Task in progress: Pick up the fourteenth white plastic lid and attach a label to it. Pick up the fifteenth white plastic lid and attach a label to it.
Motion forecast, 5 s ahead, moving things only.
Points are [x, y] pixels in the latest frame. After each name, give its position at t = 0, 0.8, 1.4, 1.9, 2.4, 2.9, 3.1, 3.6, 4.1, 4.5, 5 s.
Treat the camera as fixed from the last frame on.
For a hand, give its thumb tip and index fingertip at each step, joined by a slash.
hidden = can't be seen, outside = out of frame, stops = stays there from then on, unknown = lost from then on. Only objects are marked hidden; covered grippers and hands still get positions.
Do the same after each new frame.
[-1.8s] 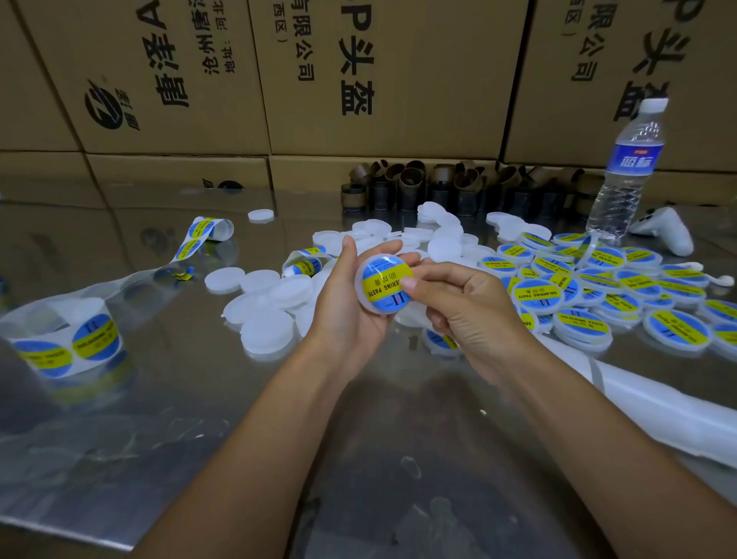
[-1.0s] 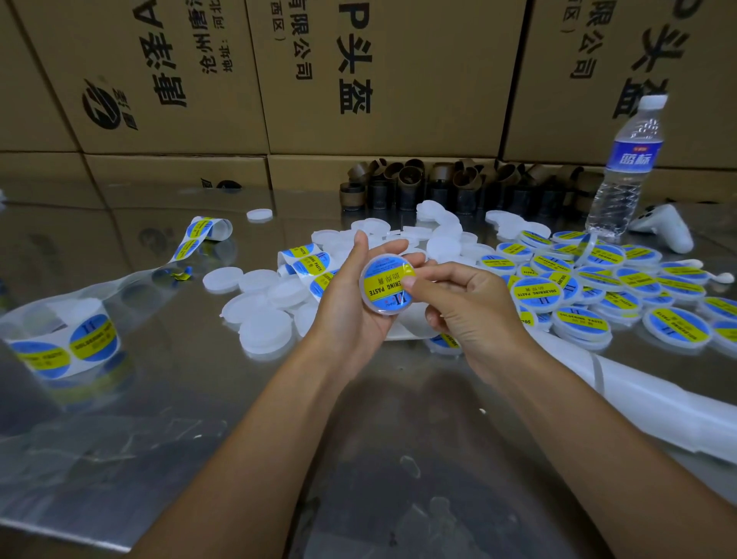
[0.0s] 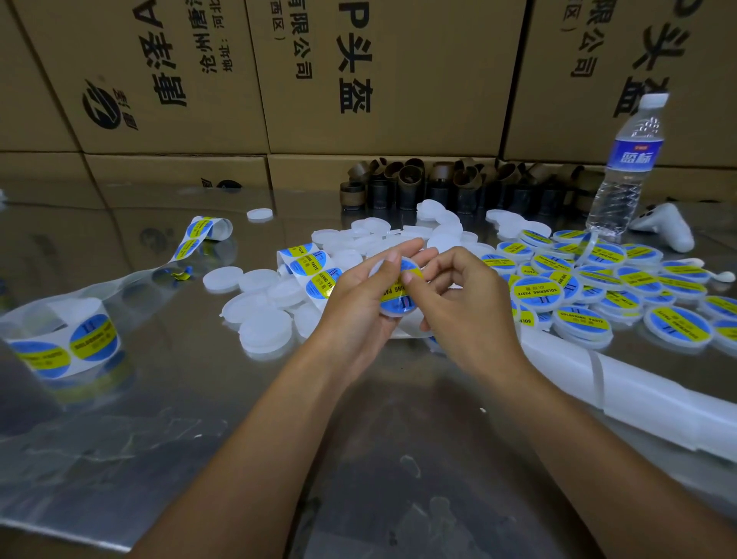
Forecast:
white plastic lid: [396, 287] [418, 273] [412, 268] [407, 265] [481, 242] [506, 278] [496, 284] stops
white plastic lid: hidden hidden hidden hidden [409, 302] [409, 302] [409, 302] [409, 302] [419, 304] [419, 246] [386, 269]
round blue and yellow label: [396, 287] [418, 272] [412, 267] [407, 264] [481, 241] [506, 277] [496, 283] stops
left hand: [399, 252]/[423, 243] [411, 265]/[426, 261] [416, 275]/[421, 255] [390, 248]/[411, 248] [370, 246]/[380, 240] [358, 246]/[369, 240] [360, 247]/[370, 240] [363, 248]/[372, 242] [363, 248]/[373, 241] [368, 239]/[390, 241] [391, 243]/[403, 225]
right hand: [405, 268]/[423, 281] [438, 243]/[433, 265] [427, 252]/[430, 258] [426, 251]/[421, 249] [505, 236]/[500, 240] [522, 278]/[544, 257] [503, 279]/[507, 250] [445, 307]/[411, 304] [430, 297]/[424, 306] [447, 232]/[426, 244] [417, 260]/[398, 268]

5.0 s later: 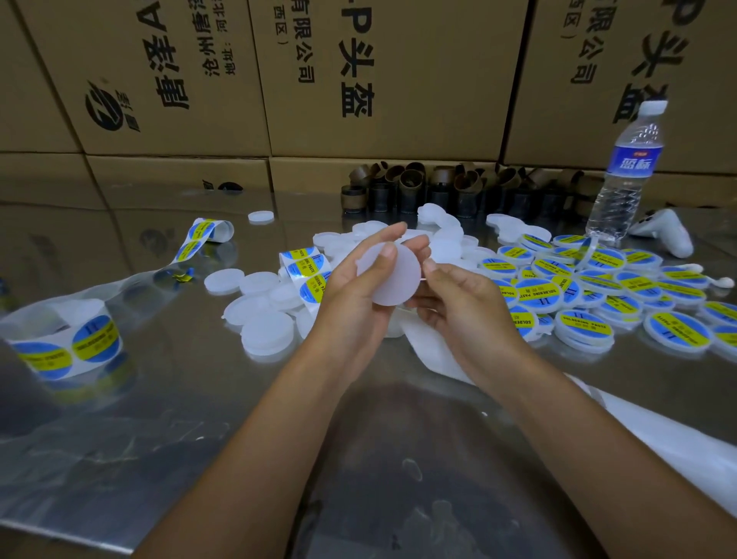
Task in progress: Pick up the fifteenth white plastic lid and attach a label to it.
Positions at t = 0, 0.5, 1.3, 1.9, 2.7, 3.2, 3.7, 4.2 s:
white plastic lid: [389, 273] [359, 272] [353, 287] [349, 283] [360, 285] [363, 287] [367, 289] [352, 294]
label strip with white backing: [428, 343] [389, 318] [472, 268] [425, 304] [408, 332] stops
round blue and yellow label: hidden hidden [453, 254] [411, 272] [407, 282] [409, 286] stops
left hand: [393, 247]/[406, 229] [364, 244]/[367, 224] [372, 256]/[368, 248] [380, 269]/[363, 250] [389, 267]/[373, 248] [394, 272]/[377, 251] [404, 281]/[382, 251] [381, 277]/[362, 263]
right hand: [419, 264]/[400, 271] [383, 309]/[388, 291] [489, 258]/[482, 261] [433, 272]/[446, 291] [400, 285]/[397, 257] [407, 285]/[403, 268] [406, 288]/[405, 279] [422, 274]/[423, 280]

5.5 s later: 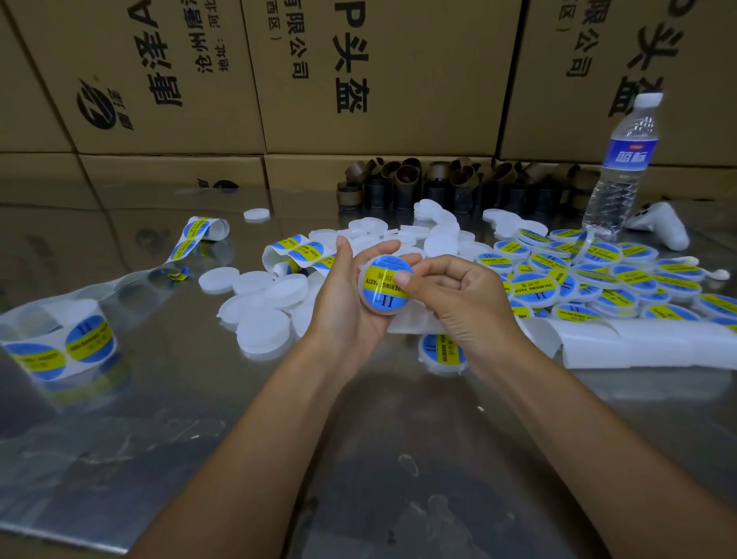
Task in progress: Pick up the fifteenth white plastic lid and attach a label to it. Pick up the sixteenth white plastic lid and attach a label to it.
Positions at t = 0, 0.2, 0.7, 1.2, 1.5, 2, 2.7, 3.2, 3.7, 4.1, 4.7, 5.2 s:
white plastic lid: [385, 285] [386, 285] [392, 286] [399, 290] [403, 290] [401, 286] [393, 282] [399, 266] [409, 266] [468, 242] [522, 285] hidden
round blue and yellow label: [386, 282] [388, 284] [392, 286] [399, 290] [403, 290] [401, 286] [393, 282] [399, 266] [409, 266] [468, 241] [522, 284] hidden
left hand: [342, 235]/[400, 247] [349, 233]/[402, 248] [400, 265]/[411, 248] [400, 258]/[423, 250] [402, 258]/[426, 248] [402, 253]/[425, 243] [386, 248]/[412, 237] [395, 257]/[414, 260] [406, 267]/[416, 265] [375, 256]/[376, 247] [351, 259]/[358, 244] [336, 255]/[343, 242]
right hand: [391, 272]/[407, 275] [395, 273]/[412, 280] [397, 273]/[413, 281] [401, 269]/[421, 285] [404, 267]/[426, 279] [408, 258]/[401, 287] [378, 287]/[387, 274] [413, 265]/[399, 256] [424, 255]/[420, 266] [474, 239]/[480, 233] [510, 272]/[528, 264] [406, 266]/[395, 266]

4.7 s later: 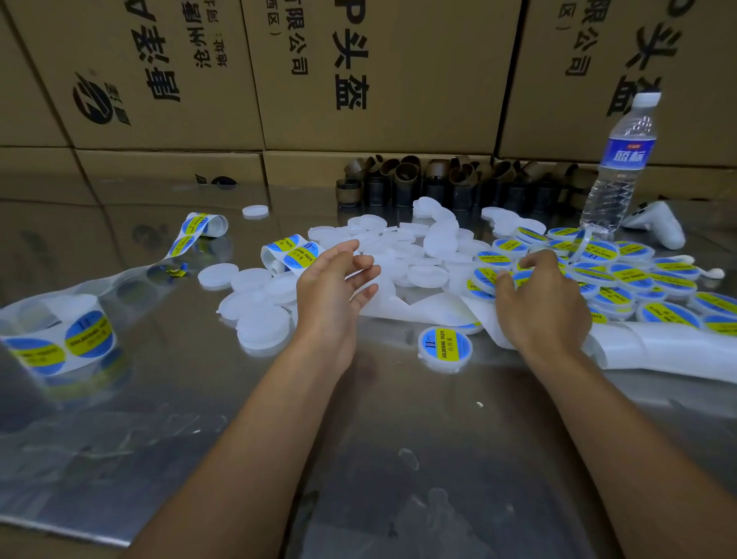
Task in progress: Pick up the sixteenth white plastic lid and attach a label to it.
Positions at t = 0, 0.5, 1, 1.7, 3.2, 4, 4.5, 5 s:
white plastic lid: hidden hidden hidden [348, 259] [335, 279] [353, 278] [359, 282] [351, 282]
label strip with white backing: [424, 309] [424, 309] [424, 309] [424, 309] [430, 278] [415, 316] [418, 318] [409, 320]
round blue and yellow label: hidden hidden hidden hidden [389, 242] [410, 276] [414, 278] [399, 287]
left hand: [352, 255]/[359, 241] [337, 251]/[344, 239] [334, 250]/[339, 241] [324, 226]/[346, 227] [349, 239]/[349, 243] [391, 261]/[380, 246] [398, 255]/[390, 250] [385, 258]/[375, 256]
right hand: [509, 270]/[527, 262] [406, 263]/[395, 263] [364, 280]/[385, 292] [354, 252]/[360, 247] [440, 249]/[435, 256] [411, 277]/[413, 254] [412, 279]/[418, 257] [416, 279]/[412, 276]

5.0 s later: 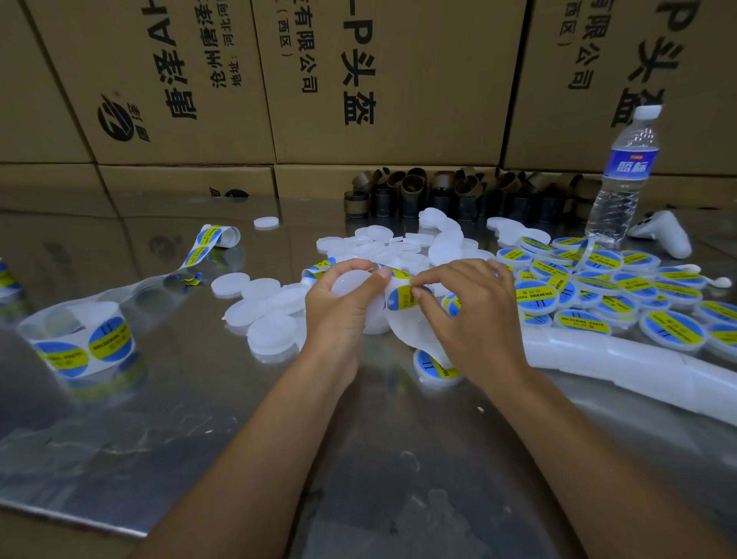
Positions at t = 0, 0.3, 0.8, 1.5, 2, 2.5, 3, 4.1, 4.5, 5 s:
white plastic lid: [356, 290] [346, 291] [346, 292] [367, 293] [379, 293] [384, 292] [387, 293] [399, 298] [405, 291] [410, 273]
round blue and yellow label: [402, 295] [404, 301] [423, 285] [413, 246] [386, 278] [385, 291] [387, 291] [399, 298] [405, 291] [410, 272]
left hand: [388, 267]/[378, 265] [379, 269]/[363, 265] [381, 272]/[362, 269] [393, 265]/[385, 264] [338, 249]/[397, 259] [343, 244]/[397, 257] [396, 263]/[406, 256] [390, 257]/[425, 260] [403, 265]/[425, 272] [418, 273]/[423, 269]
right hand: [418, 287]/[414, 285] [419, 293]/[416, 293] [434, 279]/[430, 285] [421, 264]/[429, 250] [394, 285]/[404, 278] [391, 287]/[405, 289] [395, 284]/[406, 288] [403, 273]/[422, 292] [413, 266]/[406, 287] [415, 264]/[429, 269]

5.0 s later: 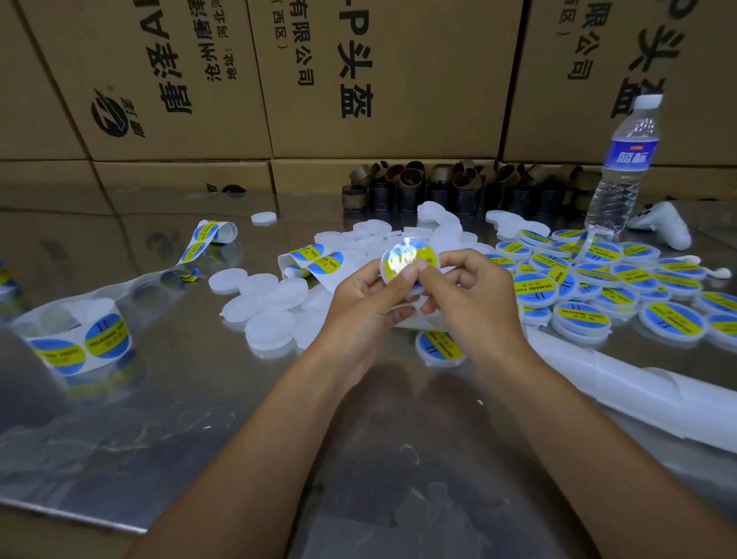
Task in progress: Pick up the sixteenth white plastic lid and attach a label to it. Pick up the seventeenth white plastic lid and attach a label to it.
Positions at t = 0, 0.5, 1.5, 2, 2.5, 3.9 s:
white plastic lid: [409, 266] [402, 262] [502, 274] [503, 289] hidden hidden
white plastic lid: hidden hidden [428, 277] [428, 277] [423, 274] [342, 260]
round blue and yellow label: [409, 265] [402, 261] [502, 273] [503, 288] hidden hidden
left hand: [417, 266]/[422, 262] [404, 266]/[416, 262] [341, 251]/[357, 251] [340, 252]/[354, 250] [346, 254]/[357, 251] [337, 238]/[348, 226]
right hand: [414, 257]/[428, 262] [412, 263]/[422, 262] [517, 266]/[531, 246] [529, 277]/[534, 265] [432, 261]/[438, 266] [378, 242]/[368, 241]

